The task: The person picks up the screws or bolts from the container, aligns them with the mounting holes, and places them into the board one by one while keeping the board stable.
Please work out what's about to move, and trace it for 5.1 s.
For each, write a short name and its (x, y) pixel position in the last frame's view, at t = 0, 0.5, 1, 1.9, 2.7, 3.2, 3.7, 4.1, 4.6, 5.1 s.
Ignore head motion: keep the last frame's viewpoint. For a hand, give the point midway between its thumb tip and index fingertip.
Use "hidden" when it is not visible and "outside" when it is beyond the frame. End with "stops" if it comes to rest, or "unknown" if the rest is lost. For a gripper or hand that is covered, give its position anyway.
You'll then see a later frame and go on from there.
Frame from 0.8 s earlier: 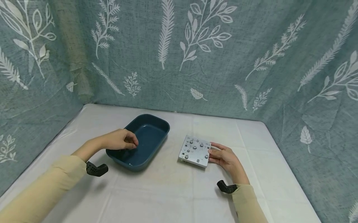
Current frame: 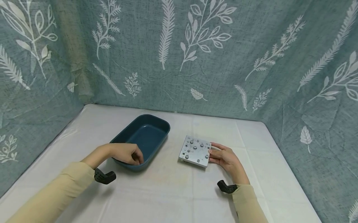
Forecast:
small silver screw: hidden hidden hidden (144, 151) (165, 137) (181, 144) (184, 148) (184, 151) stops
left hand: (136, 163) (136, 163) (134, 163) (139, 147) (159, 133) (175, 139) (180, 145) (180, 146) (180, 148) (180, 151)

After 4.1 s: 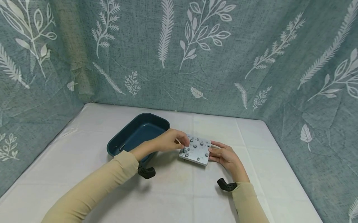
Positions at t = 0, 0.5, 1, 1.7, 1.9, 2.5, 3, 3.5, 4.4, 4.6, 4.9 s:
left hand: (180, 145) (180, 147) (180, 149) (149, 137) (137, 139) (134, 143) (133, 146) (132, 149) (127, 155) (130, 157) (130, 159)

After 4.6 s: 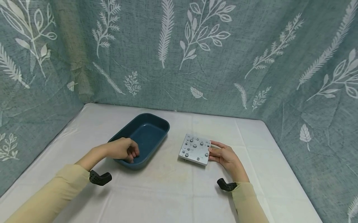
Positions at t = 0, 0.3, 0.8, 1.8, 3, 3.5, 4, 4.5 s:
small silver screw: hidden hidden hidden (141, 154) (178, 138) (182, 138) (187, 141) (187, 143)
left hand: (130, 157) (131, 159) (131, 160) (133, 153) (171, 135) (177, 135) (182, 140) (182, 143)

